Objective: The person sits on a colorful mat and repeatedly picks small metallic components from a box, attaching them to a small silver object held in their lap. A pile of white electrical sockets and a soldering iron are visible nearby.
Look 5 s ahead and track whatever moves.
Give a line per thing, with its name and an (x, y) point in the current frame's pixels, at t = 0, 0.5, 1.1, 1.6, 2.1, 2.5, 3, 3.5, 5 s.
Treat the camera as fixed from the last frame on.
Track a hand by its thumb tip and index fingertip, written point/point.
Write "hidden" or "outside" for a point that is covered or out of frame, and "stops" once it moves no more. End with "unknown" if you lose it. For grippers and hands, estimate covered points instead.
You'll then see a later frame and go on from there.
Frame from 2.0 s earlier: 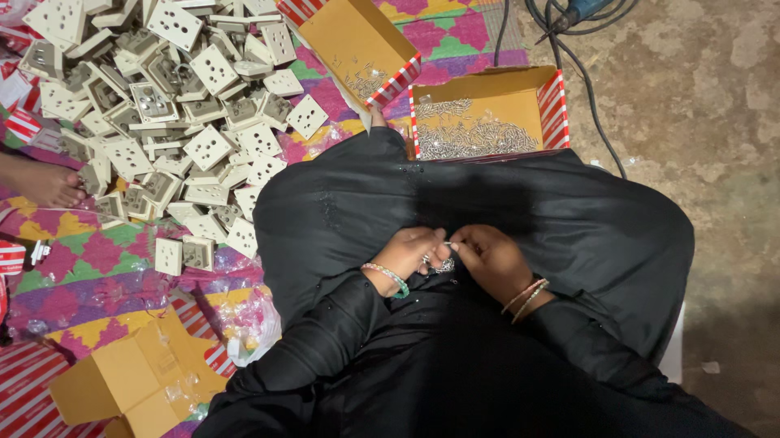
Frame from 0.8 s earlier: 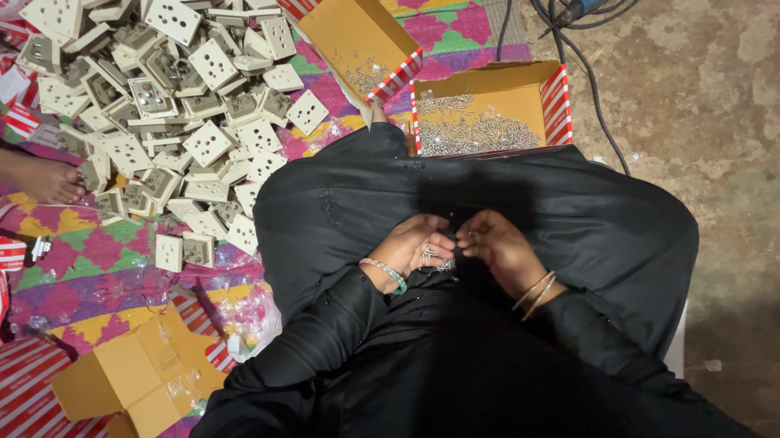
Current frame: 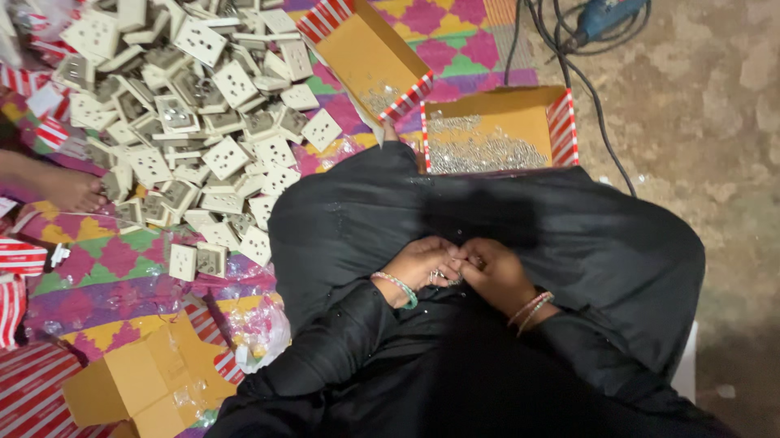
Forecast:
left hand: (451, 250)/(456, 255) (454, 255)/(455, 260) (448, 254)/(454, 264) (449, 251)/(452, 260) (451, 256)/(450, 258) (453, 249)/(453, 263) (451, 247)/(449, 266) (440, 235)/(449, 245) (452, 255)/(455, 256)

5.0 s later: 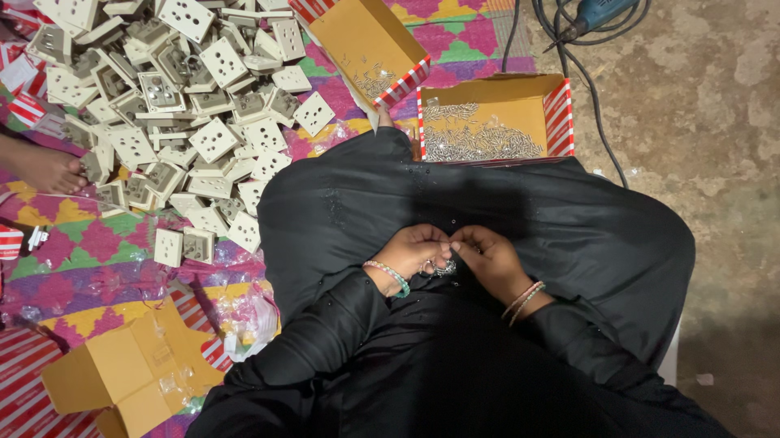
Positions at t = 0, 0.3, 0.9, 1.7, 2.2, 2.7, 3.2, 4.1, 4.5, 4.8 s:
left hand: (444, 246)/(447, 247) (443, 239)/(444, 249) (442, 233)/(441, 248) (447, 239)/(444, 254) (446, 246)/(446, 256) (467, 260)/(462, 268) (465, 267)/(473, 264) (416, 227)/(435, 241) (427, 240)/(435, 249) (437, 250)/(440, 253)
right hand: (455, 246)/(451, 244) (453, 247)/(454, 243) (458, 246)/(459, 241) (459, 246)/(458, 241) (482, 240)/(475, 237) (449, 118)/(442, 117) (376, 55)/(394, 39) (416, 293)/(411, 280) (433, 272)/(431, 265) (444, 262)/(442, 254)

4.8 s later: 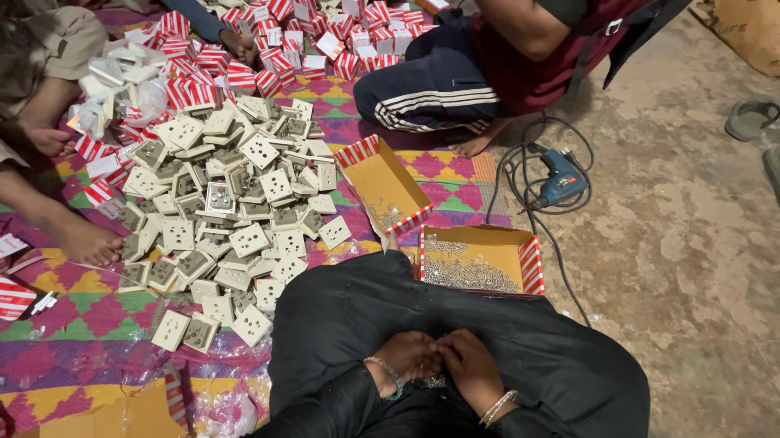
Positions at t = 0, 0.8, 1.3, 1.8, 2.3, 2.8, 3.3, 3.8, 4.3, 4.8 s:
left hand: (435, 344)/(436, 348) (435, 349)/(438, 353) (432, 347)/(433, 352) (433, 345)/(434, 352) (428, 338)/(432, 354) (427, 341)/(430, 351) (421, 330)/(430, 336) (429, 338)/(439, 346) (429, 340)/(439, 352) (431, 352)/(431, 360)

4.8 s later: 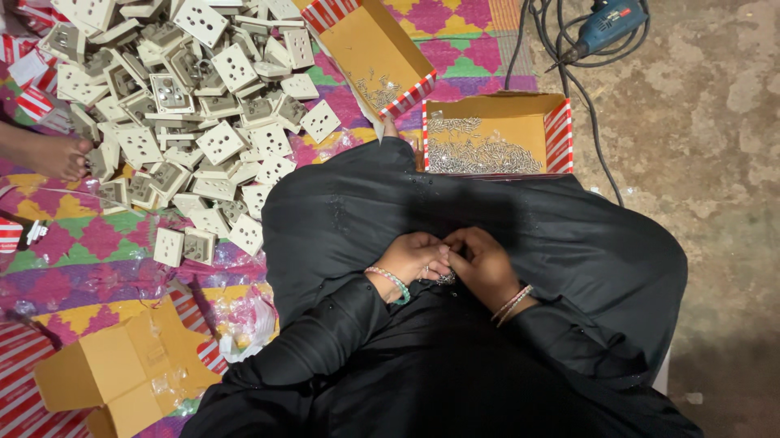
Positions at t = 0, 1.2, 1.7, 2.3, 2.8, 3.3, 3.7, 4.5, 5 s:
left hand: (445, 247)/(446, 253) (442, 248)/(442, 249) (438, 247)/(440, 252) (438, 241)/(439, 255) (433, 235)/(437, 247) (438, 236)/(438, 256) (438, 235)/(438, 253) (440, 241)/(440, 252) (459, 233)/(456, 250)

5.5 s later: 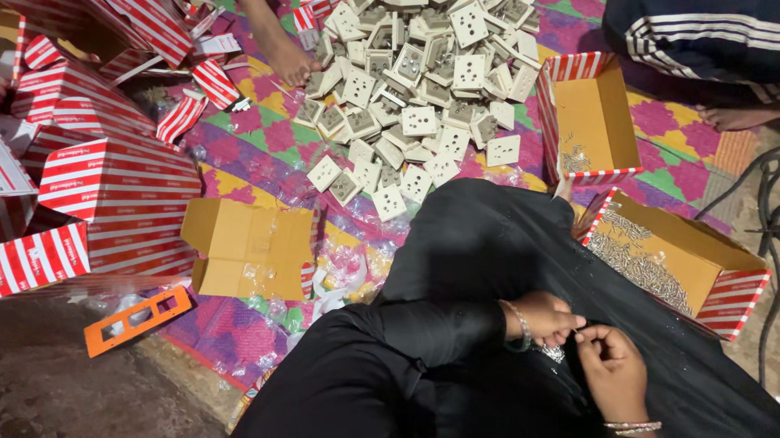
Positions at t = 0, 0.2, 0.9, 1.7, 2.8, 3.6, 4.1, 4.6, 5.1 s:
handful of small silver screws: hidden hidden (545, 332) (542, 340) hidden hidden (541, 350) stops
left hand: (584, 321)/(566, 335) (584, 321)/(570, 333) (574, 298)/(580, 317) (568, 336)/(567, 338) (564, 345)/(561, 349) (570, 342)/(566, 347) (568, 333)/(562, 342) (570, 333)/(565, 342) (576, 327)/(565, 341)
right hand: (582, 338)/(583, 336) (585, 336)/(588, 335) (560, 340)/(576, 350) (579, 339)/(577, 333) outside (583, 358)/(584, 349) (586, 357)/(585, 351) (588, 355)/(589, 351) (590, 354)/(592, 350)

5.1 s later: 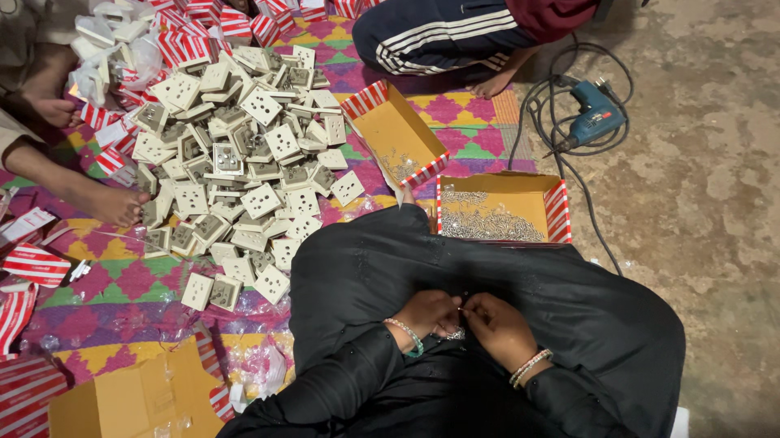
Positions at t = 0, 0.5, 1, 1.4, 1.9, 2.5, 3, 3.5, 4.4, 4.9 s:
right hand: (468, 313)/(469, 309) (469, 314)/(471, 310) (467, 318)/(468, 314) (473, 310)/(469, 306) (452, 330)/(450, 326) (460, 314)/(461, 312) stops

